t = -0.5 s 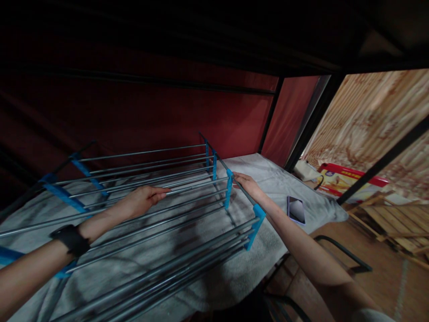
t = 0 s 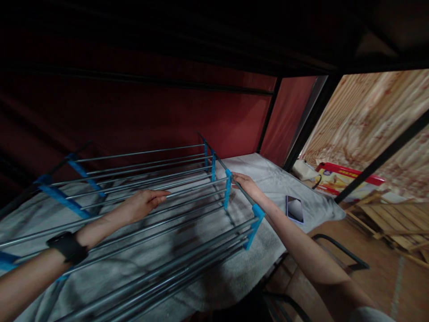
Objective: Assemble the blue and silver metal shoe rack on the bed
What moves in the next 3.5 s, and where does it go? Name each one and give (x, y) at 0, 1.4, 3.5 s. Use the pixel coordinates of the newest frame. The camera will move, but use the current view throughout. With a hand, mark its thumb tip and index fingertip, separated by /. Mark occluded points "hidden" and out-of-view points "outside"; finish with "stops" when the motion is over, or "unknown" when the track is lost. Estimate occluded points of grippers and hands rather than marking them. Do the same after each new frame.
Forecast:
blue and silver metal shoe rack: (154, 222) (161, 231) (158, 232)
silver metal rod: (149, 199) (157, 205) (159, 200)
left hand: (169, 198)/(170, 195) (163, 212)/(167, 203) outside/(14, 240)
right hand: (232, 178)/(227, 175) (183, 199)/(180, 201) (183, 197)/(180, 202)

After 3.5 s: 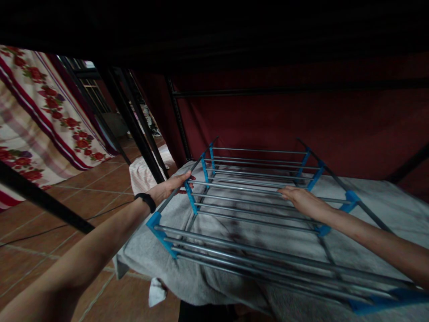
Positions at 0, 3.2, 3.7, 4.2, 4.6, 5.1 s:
blue and silver metal shoe rack: (255, 215) (255, 211) (249, 207) stops
silver metal rod: (260, 190) (254, 189) (248, 183) stops
right hand: (283, 196)/(277, 199) (376, 308)/(366, 301) (384, 308)/(359, 295) (398, 321)/(386, 309) (365, 319)/(351, 299) (363, 319)/(349, 299)

